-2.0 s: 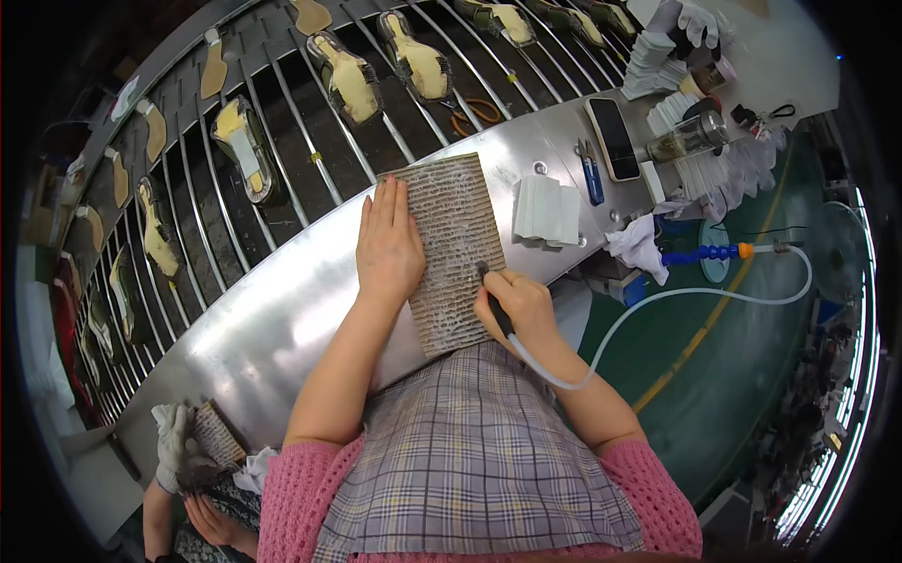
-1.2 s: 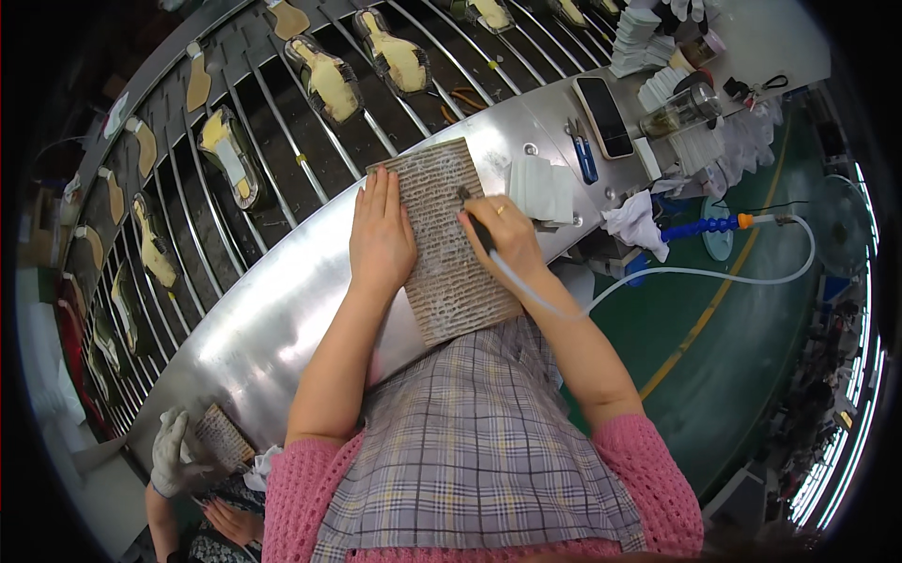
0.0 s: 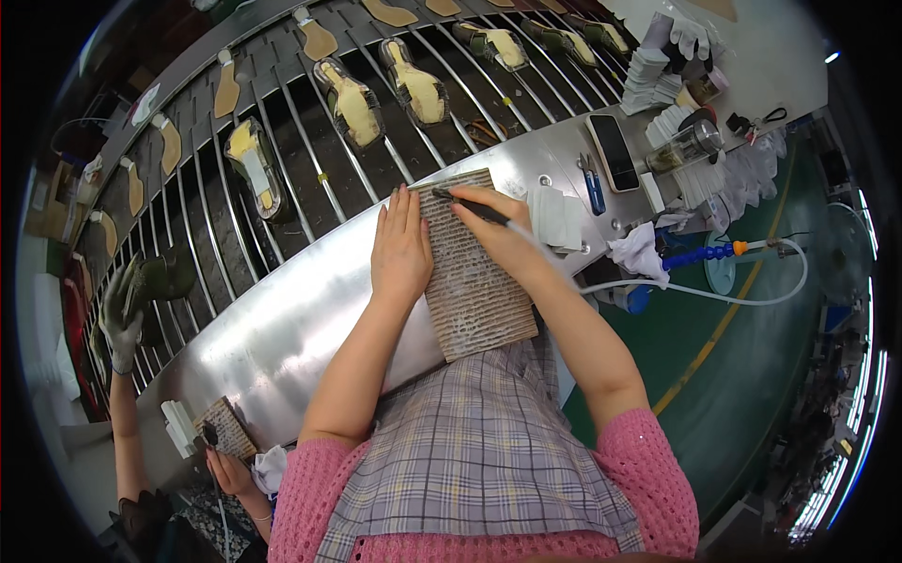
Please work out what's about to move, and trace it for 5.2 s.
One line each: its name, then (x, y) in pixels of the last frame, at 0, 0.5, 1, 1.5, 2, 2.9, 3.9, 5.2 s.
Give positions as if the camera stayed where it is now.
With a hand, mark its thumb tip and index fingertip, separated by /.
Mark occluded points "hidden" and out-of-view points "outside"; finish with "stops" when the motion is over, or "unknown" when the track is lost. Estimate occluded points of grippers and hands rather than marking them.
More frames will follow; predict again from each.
glue-covered corrugated cardboard: (471, 267) (471, 267) (471, 267) (471, 267) (471, 267) (471, 267) (471, 267) (666, 149)
black glue brush with hose: (476, 208) (501, 235) (526, 297) (534, 138) (481, 217) (528, 300) (526, 257) (709, 276)
left hand: (423, 222)/(411, 193) (421, 218)/(413, 189) (421, 218)/(412, 190) (426, 213)/(418, 185) (431, 208)/(423, 181) (432, 203)/(425, 177) (433, 197)/(428, 170) (583, 89)/(582, 93)
right hand: (459, 209)/(456, 195) (490, 260)/(481, 250) (508, 304)/(509, 293) (527, 120)/(517, 127) (463, 207)/(469, 203) (517, 314)/(511, 302) (507, 269)/(513, 261) (692, 273)/(704, 267)

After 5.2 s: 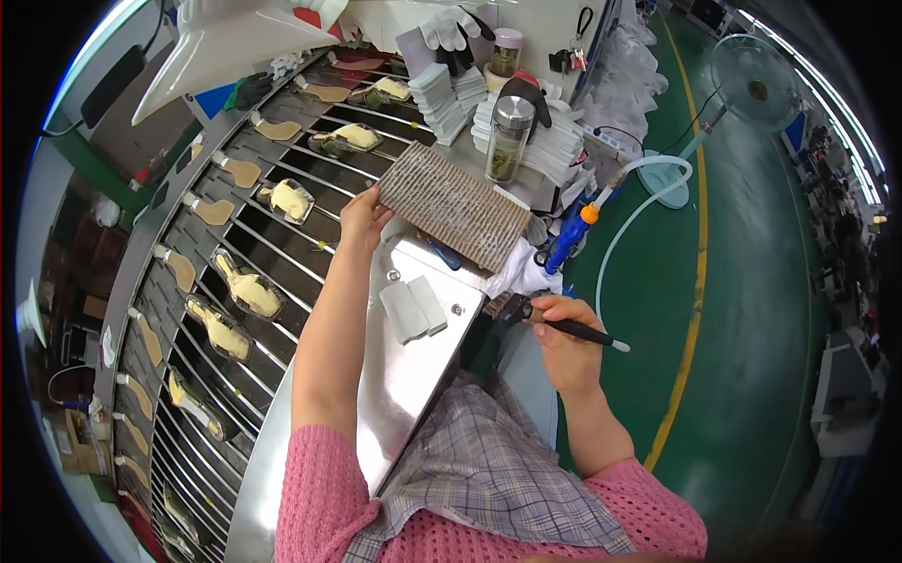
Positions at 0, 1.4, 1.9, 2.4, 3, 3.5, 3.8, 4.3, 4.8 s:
black glue brush with hose: (560, 324) (450, 328) (458, 325) (432, 368) (423, 339) (424, 323) (423, 335) (423, 342) (430, 338)
metallic shoe on green last: (248, 287) (227, 294) (271, 347) (384, 405) (384, 401) (395, 402) (399, 403) (399, 398) (401, 394)
left hand: (374, 183)/(381, 182) (237, 280)/(214, 293) (294, 339)/(263, 320) (412, 408)/(373, 379) (423, 404)/(378, 375) (428, 408)/(376, 385) (433, 407)/(372, 393) (434, 403)/(369, 398) (438, 397)/(370, 391)
right hand: (533, 335)/(545, 319) (438, 336)/(434, 319) (439, 333)/(440, 322) (406, 384)/(412, 371) (399, 354)/(408, 342) (402, 333)/(408, 320) (399, 344)/(406, 327) (405, 358)/(406, 336) (412, 360)/(416, 352)

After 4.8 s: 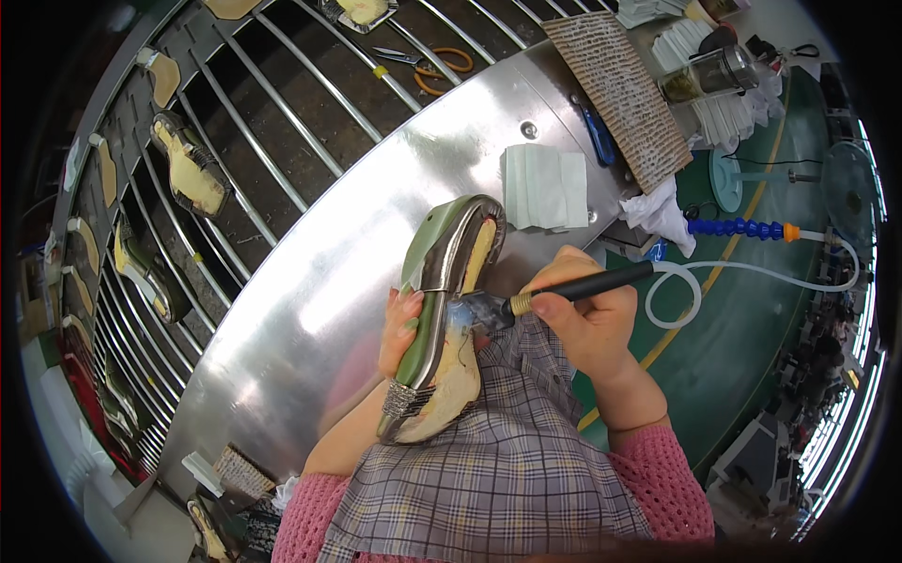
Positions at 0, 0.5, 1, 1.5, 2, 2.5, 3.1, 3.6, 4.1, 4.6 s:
black glue brush with hose: (561, 293) (567, 303) (568, 333) (566, 420) (615, 368) (625, 380) (613, 424) (629, 390) (661, 327) (605, 433)
metallic shoe on green last: (444, 324) (449, 320) (454, 315) (468, 315) (494, 297) (507, 295) (519, 281) (504, 276) (488, 253) (490, 221)
left hand: (489, 339)/(409, 321) (489, 333)/(416, 316) (491, 334)/(410, 302) (512, 320)/(439, 296) (530, 296)/(468, 239) (525, 282)/(490, 231) (541, 269)/(496, 201) (527, 253)/(500, 173) (535, 268)/(510, 179) (533, 242)/(532, 191)
right hand: (517, 316)/(525, 303) (525, 311)/(539, 285) (533, 349)/(542, 324) (527, 410)/(545, 390) (560, 378)/(598, 341) (572, 396)/(608, 361) (559, 435)/(591, 396) (581, 399)/(599, 378) (616, 339)/(627, 310) (552, 412)/(587, 404)

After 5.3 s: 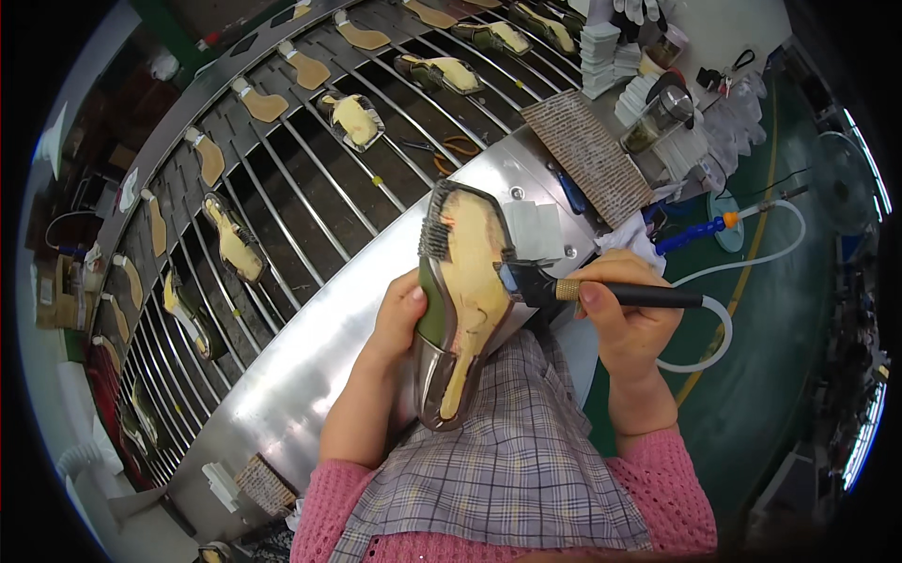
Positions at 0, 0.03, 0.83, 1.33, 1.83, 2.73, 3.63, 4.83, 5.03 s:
black glue brush with hose: (603, 293) (601, 295) (601, 333) (610, 352) (627, 330) (595, 384) (612, 338) (595, 325) (598, 316)
metallic shoe on green last: (464, 301) (466, 305) (481, 325) (488, 324) (499, 321) (506, 286) (512, 288) (539, 320) (536, 331)
left hand: (412, 289)/(454, 272) (421, 300)/(460, 280) (452, 365)/(474, 315) (464, 352)/(481, 310) (487, 345)/(493, 308) (484, 263)/(504, 255) (473, 248)/(502, 254) (535, 273)/(558, 283) (535, 279)/(554, 287)
right hand: (567, 290)/(578, 277) (563, 294)/(576, 278) (557, 341)/(578, 308) (569, 370)/(588, 333) (585, 349)/(605, 313) (558, 383)/(578, 354) (573, 358)/(590, 323) (582, 355)/(584, 345) (595, 337)/(597, 326)

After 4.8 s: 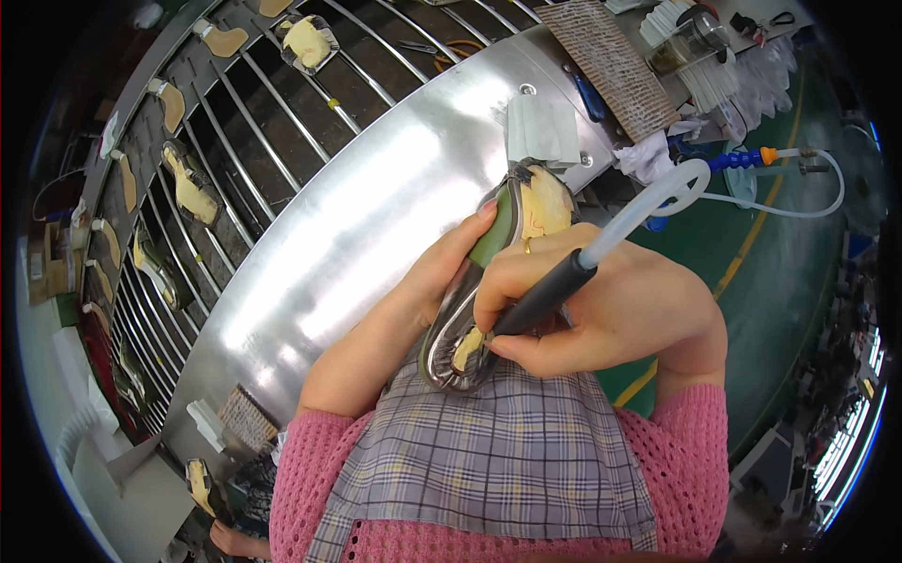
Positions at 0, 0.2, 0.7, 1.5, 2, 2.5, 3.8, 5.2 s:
black glue brush with hose: (536, 301) (546, 285) (640, 286) (658, 186) (666, 112) (666, 110) (679, 117) (670, 121)
metallic shoe on green last: (493, 260) (490, 273) (499, 249) (487, 236) (438, 212) (426, 200) (523, 166) (262, 110)
white rectangular strip: hidden hidden hidden hidden hidden hidden (549, 186) (254, 103)
left hand: (489, 205)/(523, 217) (492, 210)/(520, 219) (474, 182)/(509, 180) (453, 177)/(495, 188) (393, 165)/(452, 157) (362, 155)/(437, 148) (471, 114)/(517, 111) outside
right hand: (510, 341)/(517, 325) (536, 315)/(544, 298) (596, 279)/(601, 262) (628, 193)/(624, 181) (656, 97)/(646, 105) (659, 92)/(643, 102) (627, 115)/(653, 108) (651, 115)/(653, 114)

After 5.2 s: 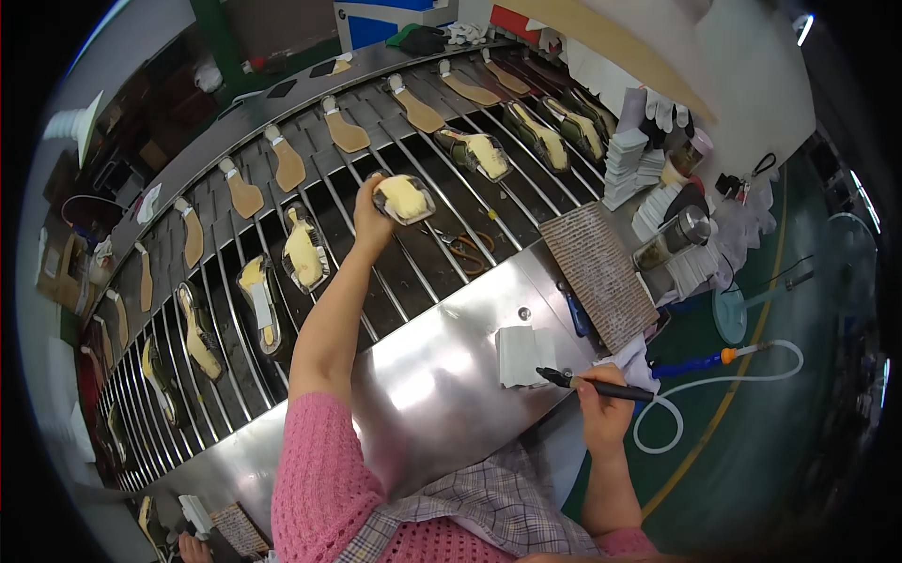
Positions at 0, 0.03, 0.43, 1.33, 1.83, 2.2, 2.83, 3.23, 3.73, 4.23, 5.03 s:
black glue brush with hose: (595, 386) (593, 385) (586, 395) (530, 445) (545, 407) (540, 419) (542, 441) (553, 440) (554, 437) (542, 504) (569, 477)
metallic shoe on green last: (403, 198) (395, 193) (359, 307) (450, 446) (457, 441) (460, 439) (466, 439) (476, 436) (480, 436) (486, 435) (501, 425)
left hand: (404, 205)/(388, 178) (400, 201)/(381, 177) (290, 321)/(310, 270) (472, 476)/(416, 434) (490, 469)/(435, 437) (491, 469)/(444, 434) (493, 469)/(439, 437) (505, 475)/(463, 434) (507, 459)/(464, 430) (514, 450)/(470, 426) (525, 420)/(492, 382)
right hand: (577, 384)/(581, 380) (576, 384)/(579, 378) (567, 391)/(570, 388) (502, 440)/(514, 436) (515, 404)/(533, 391) (509, 422)/(527, 405) (512, 445)/(524, 431) (521, 440)/(537, 425) (527, 447)/(537, 432) (514, 501)/(530, 481) (530, 486)/(553, 462)

